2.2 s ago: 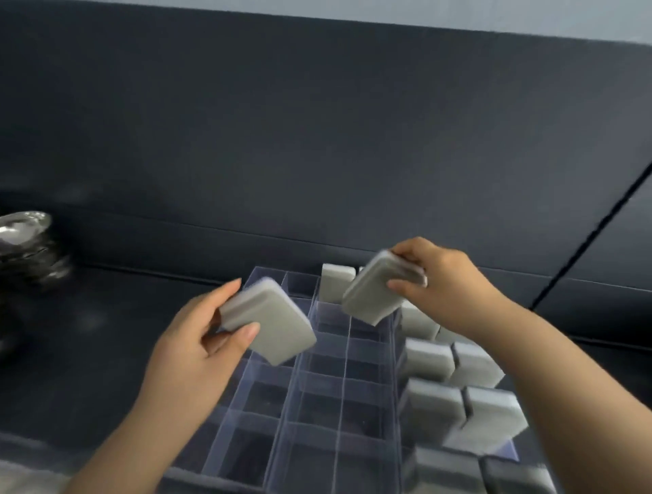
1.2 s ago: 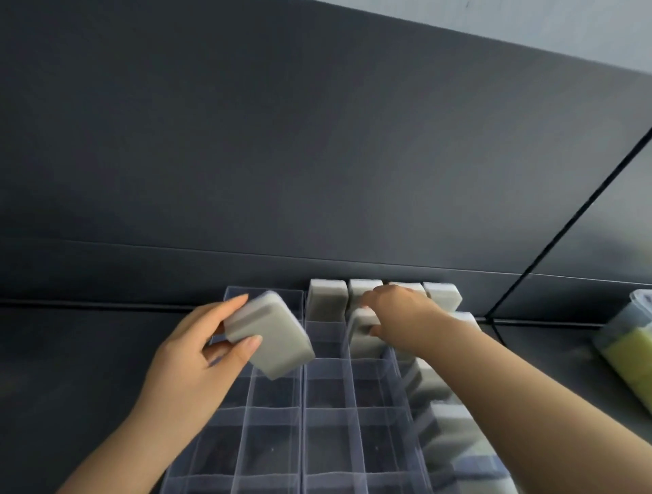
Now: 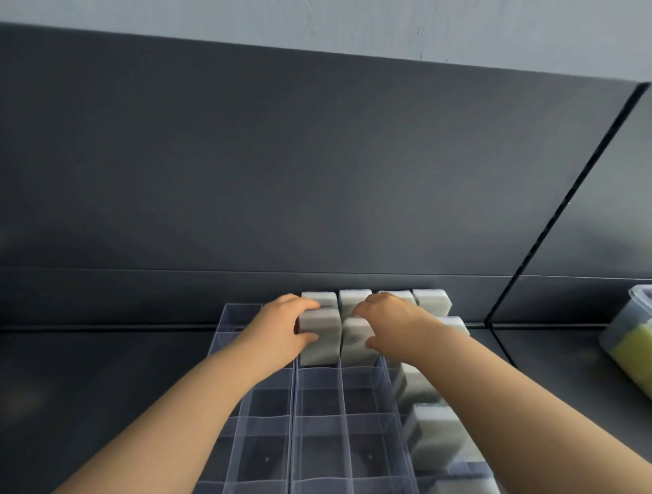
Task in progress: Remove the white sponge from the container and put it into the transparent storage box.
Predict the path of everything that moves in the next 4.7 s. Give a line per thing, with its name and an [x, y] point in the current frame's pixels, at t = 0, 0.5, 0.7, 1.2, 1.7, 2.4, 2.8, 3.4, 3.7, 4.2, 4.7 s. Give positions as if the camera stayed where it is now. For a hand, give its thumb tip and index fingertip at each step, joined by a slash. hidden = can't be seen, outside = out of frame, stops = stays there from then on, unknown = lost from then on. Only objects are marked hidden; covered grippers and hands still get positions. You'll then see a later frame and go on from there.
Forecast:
white-grey rectangular sponge: [357, 341] [360, 339] [360, 339] [365, 305] [353, 269] [367, 314] [361, 330] [356, 342] [356, 342] [362, 342] [362, 342]
left hand: [317, 331]/[318, 299] [317, 331]/[318, 300] [316, 336]/[318, 305] [317, 336]/[317, 306] [340, 270]/[332, 230] [315, 342]/[320, 309] [312, 335]/[318, 308] [316, 335]/[323, 309] [324, 336]/[328, 304] [343, 294]/[348, 258] [343, 479]/[349, 416]
right hand: [372, 336]/[358, 314] [386, 311]/[373, 284] [376, 316]/[363, 289] [374, 292]/[356, 264] [355, 301]/[359, 254] [375, 299]/[367, 275] [368, 319]/[353, 294] [367, 336]/[358, 308] [361, 340]/[354, 303] [397, 268]/[391, 237] [412, 409]/[409, 356]

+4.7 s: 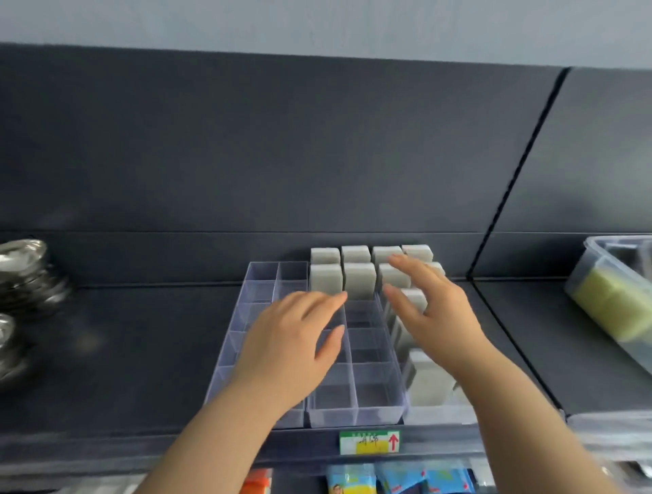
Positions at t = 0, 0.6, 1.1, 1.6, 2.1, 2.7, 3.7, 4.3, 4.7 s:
left hand: [339, 330]/[343, 297] outside/[547, 467] outside outside outside outside outside outside outside
right hand: [384, 289]/[382, 257] outside/[613, 483] outside outside outside outside outside outside outside

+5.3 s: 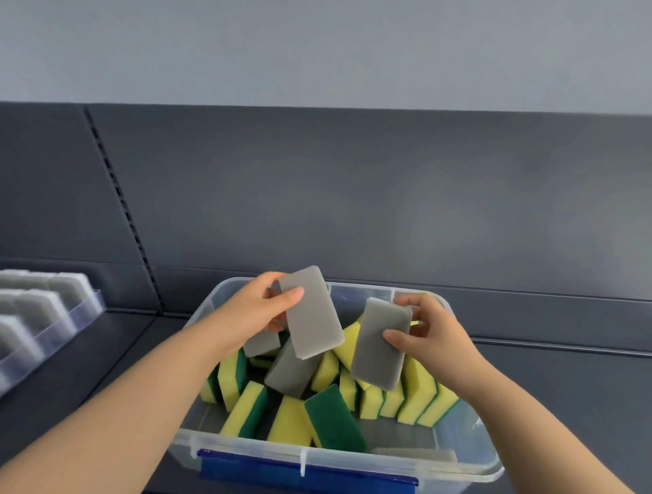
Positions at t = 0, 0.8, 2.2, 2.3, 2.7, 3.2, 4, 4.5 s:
white-grey rectangular sponge: [381, 343] [242, 348] outside outside outside outside outside outside
white-grey rectangular sponge: [311, 312] [53, 365] outside outside outside outside outside outside
left hand: [301, 290]/[298, 283] [50, 394]/[31, 306] outside outside outside outside outside outside
right hand: [382, 331]/[393, 301] [255, 340]/[279, 308] outside outside outside outside outside outside

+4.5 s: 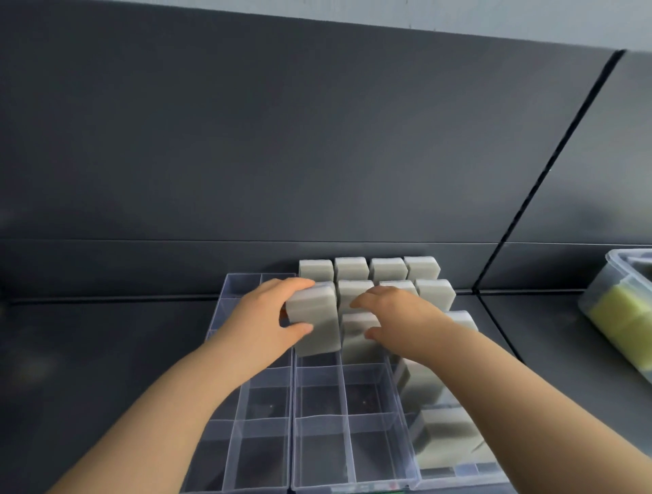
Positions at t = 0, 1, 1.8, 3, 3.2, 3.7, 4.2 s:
white-grey rectangular sponge: [314, 319] [321, 339] [318, 334] stops
left hand: [312, 325]/[317, 280] [319, 342]/[323, 303] [317, 434]/[319, 379] outside outside outside outside
right hand: [365, 325]/[347, 299] [366, 326]/[347, 302] [386, 413]/[385, 359] outside outside outside outside

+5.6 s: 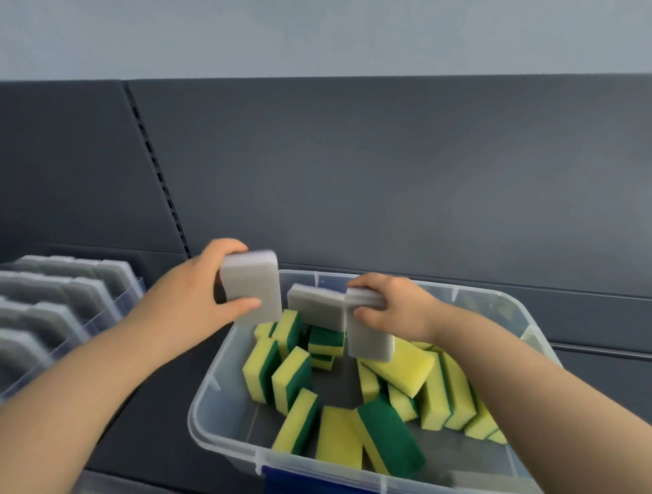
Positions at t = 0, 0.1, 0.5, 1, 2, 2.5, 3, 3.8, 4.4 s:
white-grey rectangular sponge: [252, 287] [242, 283] [258, 304] [306, 290] [74, 322] outside outside outside outside
white-grey rectangular sponge: [369, 325] [350, 323] [366, 463] [366, 463] [366, 463] hidden hidden hidden hidden
white-grey rectangular sponge: [317, 307] [317, 307] [314, 302] [398, 269] [233, 289] outside outside outside outside
left hand: [261, 305]/[249, 253] [253, 296]/[233, 247] [263, 308]/[250, 268] [308, 292]/[299, 252] [52, 325]/[62, 248] outside outside outside outside
right hand: [354, 306]/[345, 282] [344, 296]/[334, 279] [326, 330]/[316, 325] [418, 296]/[429, 265] [275, 262]/[261, 222] outside outside outside outside

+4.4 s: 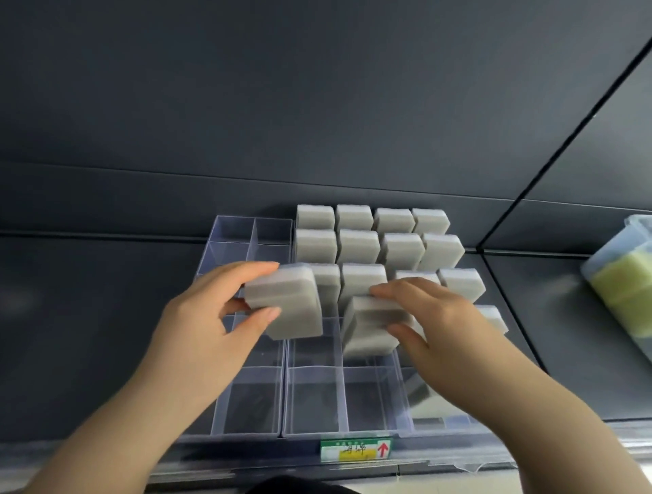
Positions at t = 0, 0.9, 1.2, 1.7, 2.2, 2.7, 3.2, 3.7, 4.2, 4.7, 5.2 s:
white-grey rectangular sponge: [285, 301] [302, 315] [316, 320] [318, 337] [330, 344] [330, 344] [330, 344] hidden hidden hidden hidden
white-grey rectangular sponge: [373, 326] [367, 335] [366, 336] [365, 338] [376, 339] [376, 339] [376, 339] hidden hidden hidden hidden
left hand: [275, 319]/[280, 269] [295, 326]/[306, 282] [308, 329]/[320, 292] [313, 340]/[321, 308] [354, 317]/[352, 277] [418, 373]/[405, 317] outside outside outside outside outside
right hand: [386, 319]/[361, 281] [380, 326]/[366, 302] [371, 325]/[359, 303] [372, 325]/[355, 302] [403, 292]/[391, 259] [453, 361]/[446, 308] outside outside outside outside outside

